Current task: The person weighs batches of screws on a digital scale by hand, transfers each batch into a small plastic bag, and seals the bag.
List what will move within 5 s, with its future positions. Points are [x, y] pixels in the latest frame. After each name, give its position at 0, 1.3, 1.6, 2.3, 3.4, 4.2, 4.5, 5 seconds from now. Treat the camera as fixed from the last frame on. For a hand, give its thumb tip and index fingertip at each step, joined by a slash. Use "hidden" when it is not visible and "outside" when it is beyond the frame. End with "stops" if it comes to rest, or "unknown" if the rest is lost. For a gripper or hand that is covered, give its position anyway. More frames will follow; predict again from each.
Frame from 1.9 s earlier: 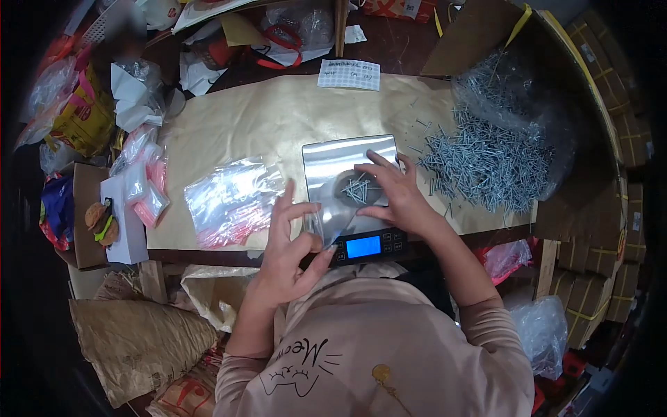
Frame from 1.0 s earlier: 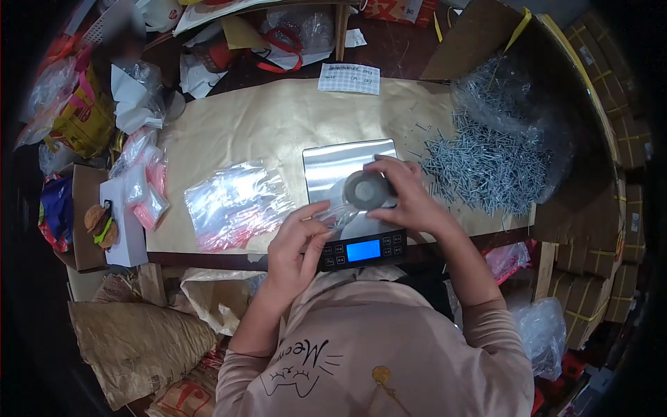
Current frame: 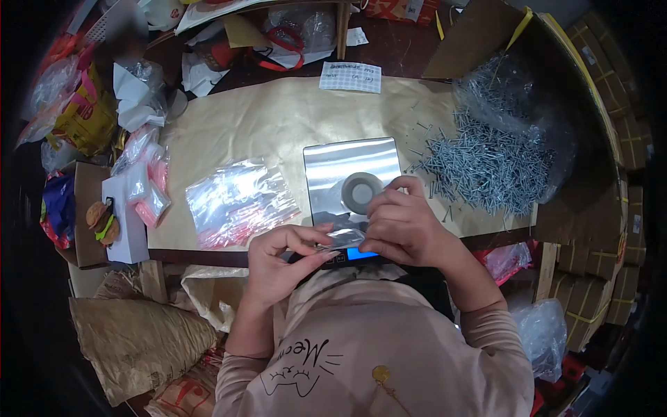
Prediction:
small clear zip bag: hidden hidden hidden [279, 199] [351, 243] [292, 245] [283, 233] [326, 224]
batch of silver screws: hidden [462, 147] [384, 172] [358, 193] [358, 193] [358, 193] [358, 193] [365, 192]
left hand: [327, 255]/[312, 258] [267, 252]/[263, 245] [281, 244]/[277, 236] [287, 214]/[286, 206] [342, 240]/[332, 243] [285, 232]/[280, 236] [283, 228]/[278, 230] [319, 234]/[318, 232]
right hand: [363, 251]/[371, 240] [457, 156]/[456, 143] [389, 181]/[380, 167] [429, 156]/[422, 154] [345, 216]/[351, 223] [380, 177]/[379, 181] [428, 151]/[419, 151] [369, 219]/[368, 175]

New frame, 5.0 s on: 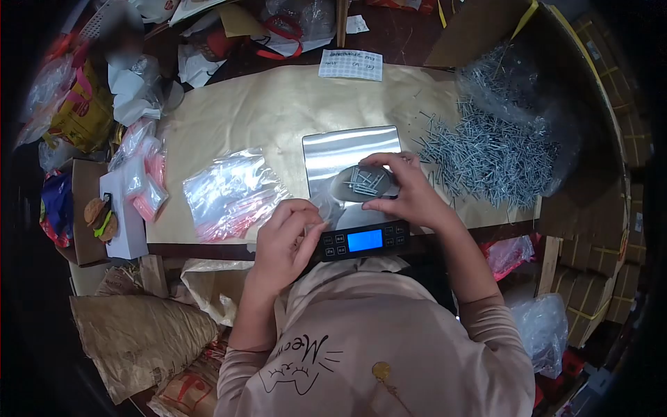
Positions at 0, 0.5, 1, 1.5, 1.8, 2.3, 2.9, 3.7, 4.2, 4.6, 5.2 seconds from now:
small grey cup: [368, 182] [378, 202] [367, 183] stops
small clear zip bag: [326, 216] [342, 212] [344, 227] [350, 237] [349, 236] hidden hidden hidden hidden hidden hidden
small clear zip bag: hidden hidden hidden hidden hidden hidden hidden [286, 184] [278, 232] [281, 227] [366, 261]
batch of silver screws: [366, 182] [351, 207] [351, 225] [355, 231] [357, 235] hidden hidden hidden hidden hidden hidden
batch of silver screws: hidden hidden hidden hidden hidden [435, 150] [459, 137] [365, 186] stops
left hand: [319, 226]/[318, 224] [338, 234]/[343, 225] [327, 242]/[326, 234] [344, 254]/[342, 247] [327, 255]/[317, 255] [252, 285]/[240, 278] [275, 234]/[273, 225] [280, 201]/[283, 196] [269, 214]/[260, 219] [275, 215]/[267, 215] [367, 256]/[352, 244]
right hand: [370, 211]/[369, 165] [380, 221]/[363, 183] [364, 224]/[366, 212] [350, 257]/[364, 246] [369, 249]/[377, 236] [435, 160]/[436, 135] [455, 139]/[453, 129] [458, 170]/[457, 160] [449, 165]/[457, 158] [464, 156]/[463, 149] [368, 245]/[368, 239]

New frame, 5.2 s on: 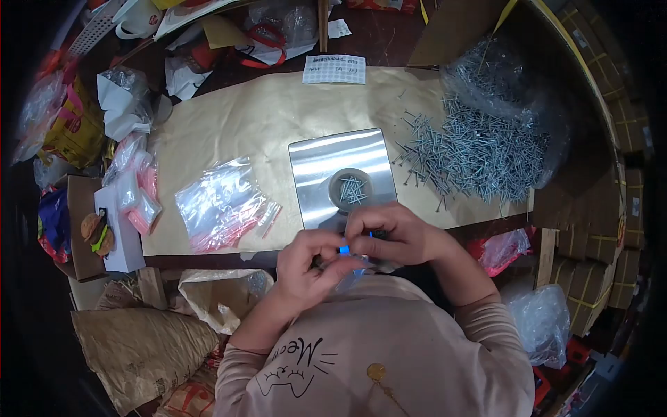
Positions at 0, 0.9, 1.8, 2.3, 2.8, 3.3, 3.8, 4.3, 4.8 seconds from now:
small grey cup: [351, 190] [365, 192] [351, 192] stops
small clear zip bag: [353, 265] [320, 224] [335, 230] [341, 241] [273, 254] hidden hidden hidden hidden
small clear zip bag: [268, 216] [268, 216] [268, 216] [268, 216] [268, 216] [268, 216] [272, 210] [283, 217] [328, 256]
batch of silver screws: [352, 190] [360, 191] [335, 230] [302, 242] [274, 253] hidden hidden hidden hidden
batch of silver screws: hidden hidden hidden hidden hidden [433, 161] [425, 153] [352, 191] [348, 193]
left hand: [354, 259]/[339, 248] [323, 249]/[320, 244] [320, 245]/[319, 240] [334, 253]/[333, 247] [255, 270]/[255, 267] [261, 257]/[257, 246] [279, 222]/[284, 211] [277, 223]/[286, 209] [342, 247]/[333, 249]
right hand: [355, 248]/[354, 243] [361, 222]/[353, 177] [359, 231]/[356, 214] [347, 253]/[356, 243] [419, 173]/[430, 150] [432, 167]/[435, 153] [427, 163]/[425, 147] [370, 190]/[362, 175] [335, 234]/[335, 232]

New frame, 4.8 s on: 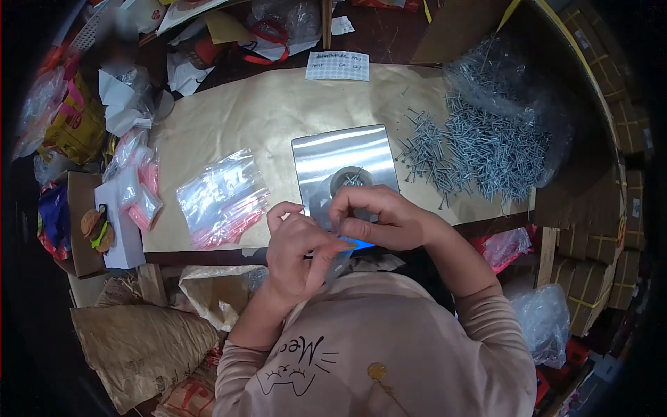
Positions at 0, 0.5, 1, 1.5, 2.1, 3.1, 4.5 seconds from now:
small clear zip bag: [333, 250] [311, 219] [290, 228] [283, 218] [271, 209] [227, 236] [301, 229]
single silver screw: hidden hidden hidden hidden [362, 167] [218, 73] hidden
left hand: [347, 242]/[337, 244] [301, 232]/[288, 242] [280, 223]/[275, 223] [278, 222]/[273, 222] [273, 219]/[268, 220] [249, 238]/[244, 238] [301, 230]/[296, 227]
right hand: [340, 229]/[339, 227] [366, 172]/[366, 161] [423, 141]/[427, 135] [351, 180]/[356, 174] [371, 160]/[344, 147] [219, 73]/[215, 75] [358, 218]/[352, 165]

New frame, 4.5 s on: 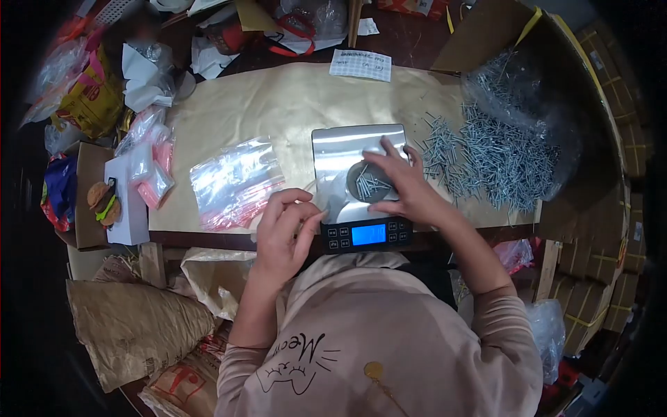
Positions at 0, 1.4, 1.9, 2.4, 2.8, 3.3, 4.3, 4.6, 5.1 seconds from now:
small grey cup: [369, 181] [374, 160] [361, 176] stops
small clear zip bag: [321, 212] [340, 190] [331, 231] [349, 231] [321, 240] hidden hidden hidden hidden
small clear zip bag: hidden hidden hidden hidden hidden hidden [292, 176] [298, 192] [308, 223]
batch of silver screws: [370, 185] [351, 180] [341, 200] [332, 222] [324, 240] hidden hidden hidden hidden
batch of silver screws: hidden hidden hidden hidden hidden [435, 152] [383, 160] [353, 181] [353, 181]
left hand: [317, 216]/[313, 212] [331, 203]/[329, 196] [342, 239]/[338, 215] [342, 245]/[339, 240] [302, 261]/[287, 262] [266, 222]/[261, 212] [297, 197]/[300, 191] [286, 195]/[294, 184] [305, 206]/[300, 200]
right hand: [371, 211]/[370, 159] [373, 187]/[379, 139] [360, 227]/[362, 218] [351, 250]/[370, 236] [397, 199]/[395, 162] [438, 158]/[436, 144] [388, 166]/[380, 152] [376, 167]/[369, 153] [375, 157]/[379, 148]

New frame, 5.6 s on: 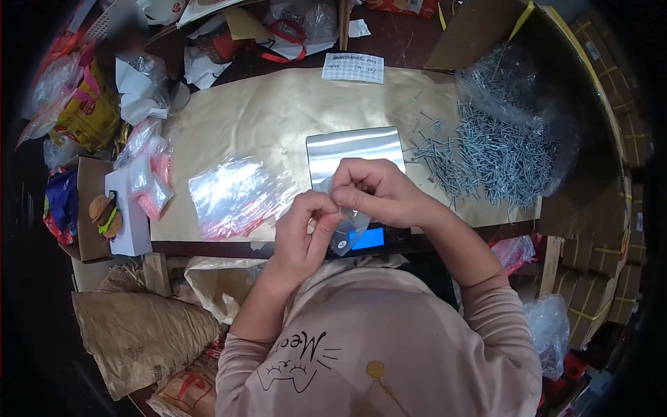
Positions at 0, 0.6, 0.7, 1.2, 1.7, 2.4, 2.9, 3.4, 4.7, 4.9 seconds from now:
small grey cup: [347, 192] [347, 192] [347, 192] [347, 192] [347, 192] [370, 204] [372, 178] stops
small clear zip bag: [347, 229] [296, 210] [302, 233] [296, 226] [299, 223] [347, 217] [339, 203] [346, 220] hidden hidden
batch of silver screws: [347, 188] [347, 188] [347, 188] [347, 188] [347, 188] [358, 209] [342, 205] hidden hidden hidden
left hand: [343, 216]/[330, 207] [288, 223]/[279, 227] [284, 221]/[277, 225] [289, 219]/[286, 218] [293, 218]/[288, 216] [354, 230]/[355, 222] [323, 221]/[322, 219] [344, 230]/[343, 222] [257, 246]/[253, 233] [265, 245]/[262, 231]
right hand: [335, 197]/[338, 200] [355, 173]/[358, 167] [359, 170]/[362, 162] [376, 185]/[388, 182] [422, 158]/[431, 133] [379, 222]/[348, 191] [365, 200]/[370, 165] [358, 232]/[367, 223] [455, 148]/[454, 137] [446, 148]/[442, 132]

